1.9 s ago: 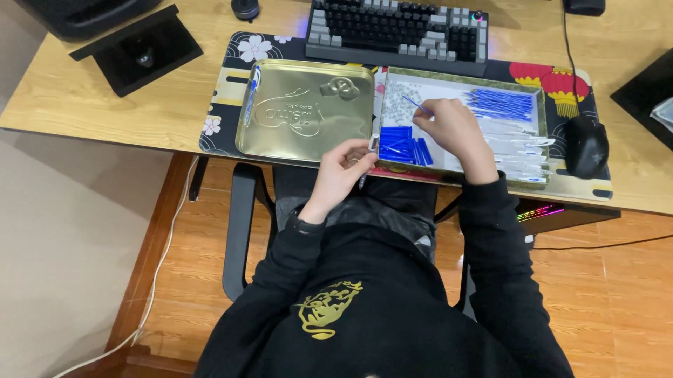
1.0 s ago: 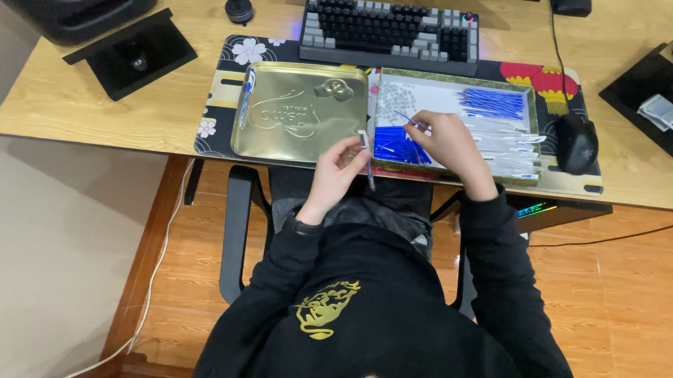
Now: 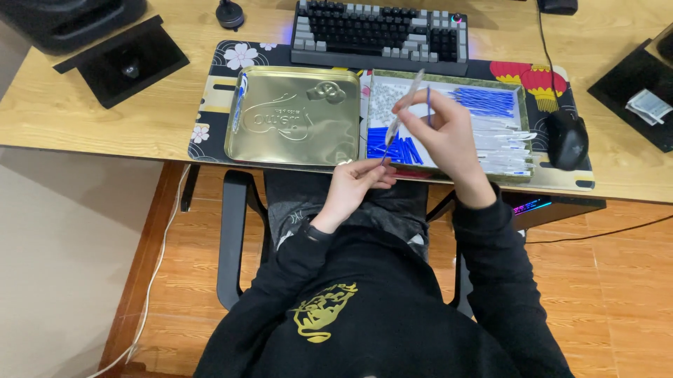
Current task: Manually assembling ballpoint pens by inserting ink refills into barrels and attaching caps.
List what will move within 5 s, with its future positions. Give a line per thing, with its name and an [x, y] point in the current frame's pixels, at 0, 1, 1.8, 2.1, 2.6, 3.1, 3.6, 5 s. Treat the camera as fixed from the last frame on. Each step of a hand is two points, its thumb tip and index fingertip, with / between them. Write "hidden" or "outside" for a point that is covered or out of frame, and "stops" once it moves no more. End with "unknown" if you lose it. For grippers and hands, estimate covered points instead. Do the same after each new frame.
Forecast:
clear pen barrel with white clip: [405, 105] [414, 68] [391, 82] [468, 79] [502, 80] hidden hidden hidden
thin blue ink refill: [429, 106] [408, 70] [405, 92] [468, 84] [513, 94] [504, 109] hidden [482, 100]
thin blue ink refill: [387, 150] [374, 128] [405, 92] [468, 85] [513, 95] [504, 110] [479, 96] hidden
clear pen barrel with white clip: [238, 101] [238, 101] [238, 101] [238, 101] [238, 101] [238, 101] [238, 101] [244, 83]
left hand: [383, 167]/[389, 159] [373, 159]/[378, 151] [364, 155]/[374, 140] [361, 153]/[374, 150] [368, 153]/[380, 149] [371, 155]/[382, 152] [369, 155]/[380, 152] [235, 93]/[231, 85]
right hand: [397, 111]/[399, 102] [421, 91]/[425, 92] [390, 105]/[390, 99] [481, 80]/[489, 92] [503, 101]/[507, 92] [491, 123]/[494, 125] [483, 94]/[477, 90] [479, 100]/[488, 103]

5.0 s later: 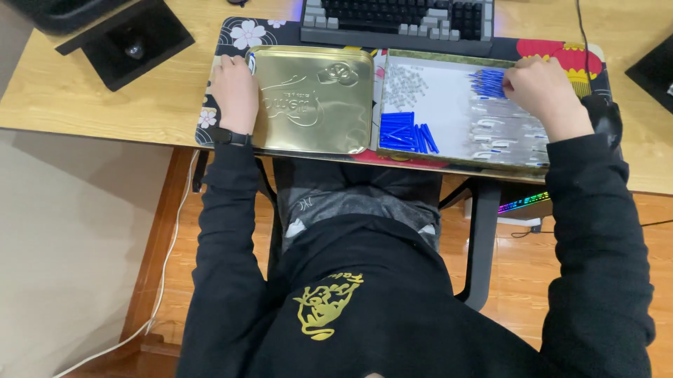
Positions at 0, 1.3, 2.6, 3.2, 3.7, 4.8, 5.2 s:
thin blue ink refill: [507, 84] [430, 156] [431, 152] [423, 163] [414, 175] [431, 156] [440, 161]
clear pen barrel with white clip: [251, 65] [387, 154] [377, 142] [379, 145] [382, 153] [393, 161] [391, 166]
blue pen cap: hidden hidden hidden hidden [369, 122] [406, 155] [409, 156]
left hand: [243, 75]/[238, 67] [388, 163]/[388, 148] [379, 149]/[385, 140] [375, 142]/[376, 135] [377, 145]/[380, 131] [401, 170]/[392, 153] [396, 168]/[394, 159]
right hand: [503, 84]/[513, 88] [434, 155]/[431, 151] [425, 153]/[423, 147] [412, 154]/[406, 150] [401, 163]/[395, 161] [406, 155]/[404, 146] [405, 157]/[408, 149]

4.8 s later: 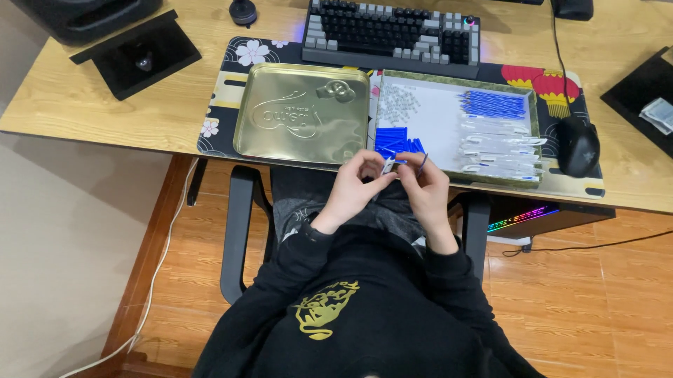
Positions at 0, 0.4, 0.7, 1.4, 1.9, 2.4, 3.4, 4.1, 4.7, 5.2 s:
thin blue ink refill: [423, 163] [432, 167] [473, 152] [397, 155] [392, 176] [431, 141] [410, 108] [421, 70] [431, 84] [503, 102]
clear pen barrel with white clip: [387, 167] [386, 171] [390, 170] [358, 144] [367, 155] [404, 128] [400, 81] [422, 63] [420, 67] [513, 116]
blue pen cap: [400, 162] [402, 163] [433, 148] hidden hidden hidden hidden hidden hidden hidden
thin blue ink refill: hidden hidden hidden hidden hidden hidden [373, 135] [366, 125] [431, 84] [503, 103]
left hand: [395, 177]/[386, 160] [390, 174]/[389, 165] [395, 178]/[395, 161] [358, 147]/[360, 133] [357, 146]/[345, 119] [380, 150]/[384, 144] [372, 153]/[377, 148] [365, 149]/[372, 143] stops
right hand: [400, 162]/[397, 154] [399, 164]/[401, 156] [442, 142]/[437, 141] [391, 160]/[385, 155] [376, 181]/[363, 159] [399, 136]/[401, 132] [383, 108]/[392, 115] [417, 83]/[424, 90] [424, 87]/[427, 84] [504, 107]/[502, 101]

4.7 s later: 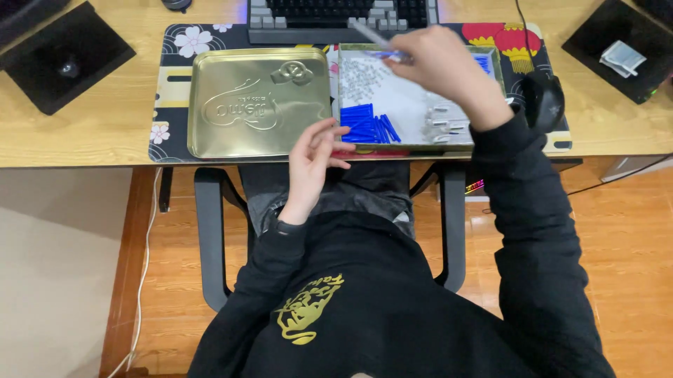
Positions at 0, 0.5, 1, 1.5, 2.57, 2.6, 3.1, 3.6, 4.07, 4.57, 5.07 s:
thin blue ink refill: [391, 56] [468, 65] [489, 85] [461, 63] hidden hidden hidden hidden hidden hidden hidden
clear pen barrel with white clip: [376, 38] [479, 79] hidden hidden hidden hidden hidden hidden hidden hidden hidden
thin blue ink refill: [391, 56] [468, 66] [489, 85] [461, 63] hidden hidden hidden hidden hidden hidden hidden
left hand: [331, 136]/[337, 120] [328, 133]/[337, 123] [332, 134]/[341, 123] [320, 130]/[327, 119] [325, 134]/[334, 124] [325, 134]/[334, 124] [328, 136]/[335, 125] [329, 137]/[337, 125] [346, 146]/[362, 166] [361, 184]/[368, 119] [368, 170]/[366, 96]
right hand: [384, 60]/[387, 56] [469, 71]/[467, 64] [476, 111]/[478, 102] [459, 67]/[456, 58] [470, 56]/[472, 54] [476, 52]/[479, 52] [526, 72]/[533, 68] [487, 73]/[484, 71] [426, 113]/[420, 135] [395, 173]/[382, 107] [416, 161]/[410, 87]

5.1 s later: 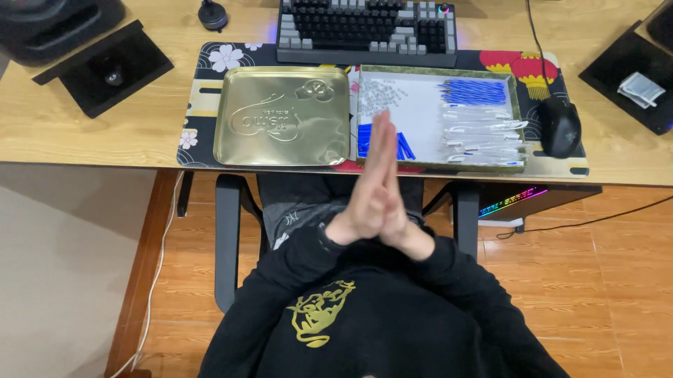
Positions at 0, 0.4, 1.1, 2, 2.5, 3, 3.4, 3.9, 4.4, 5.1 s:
clear pen barrel with white clip: hidden hidden hidden hidden [484, 109] [367, 133] [348, 133] [352, 143] [359, 145] [362, 147]
small metal spring: hidden hidden hidden hidden hidden hidden hidden [384, 105] [372, 138] [371, 140]
left hand: [380, 181]/[382, 113] [385, 175]/[390, 107] [342, 156]/[357, 137] [338, 150]/[349, 135] [341, 149]/[352, 139] [351, 153]/[356, 137] [337, 148]/[341, 137] [346, 153]/[350, 137] [348, 155]/[356, 142] [349, 155]/[358, 141]
right hand: [426, 175]/[423, 107] [429, 184]/[430, 111] [407, 142]/[400, 133] [488, 121]/[488, 117] [485, 111]/[482, 108] [370, 126]/[366, 130] [407, 81]/[412, 92] [389, 108]/[385, 104] [377, 141]/[372, 137] [372, 142]/[369, 137]

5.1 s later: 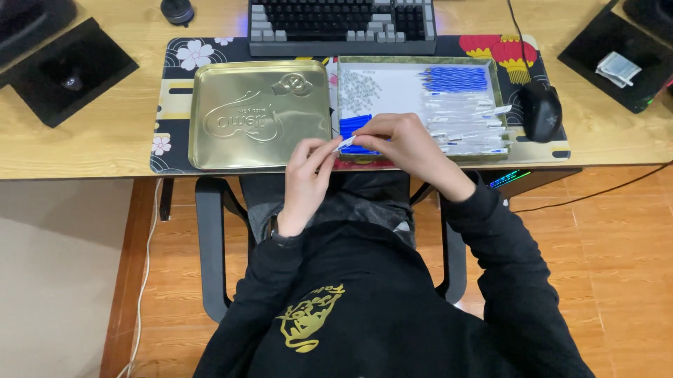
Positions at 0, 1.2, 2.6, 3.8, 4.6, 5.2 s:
clear pen barrel with white clip: [345, 144] [338, 148] [337, 166] [331, 158] [315, 152] [319, 154]
thin blue ink refill: hidden [446, 76] [363, 159] hidden hidden hidden
left hand: [333, 153]/[341, 138] [341, 155]/[340, 145] [348, 166]/[351, 159] [344, 157]/[346, 144] [329, 149]/[330, 137] [332, 151]/[333, 141]
right hand: [355, 139]/[352, 134] [452, 77]/[453, 80] [374, 159]/[372, 155] [365, 123]/[365, 116] [356, 114]/[356, 112] [364, 111]/[360, 104]

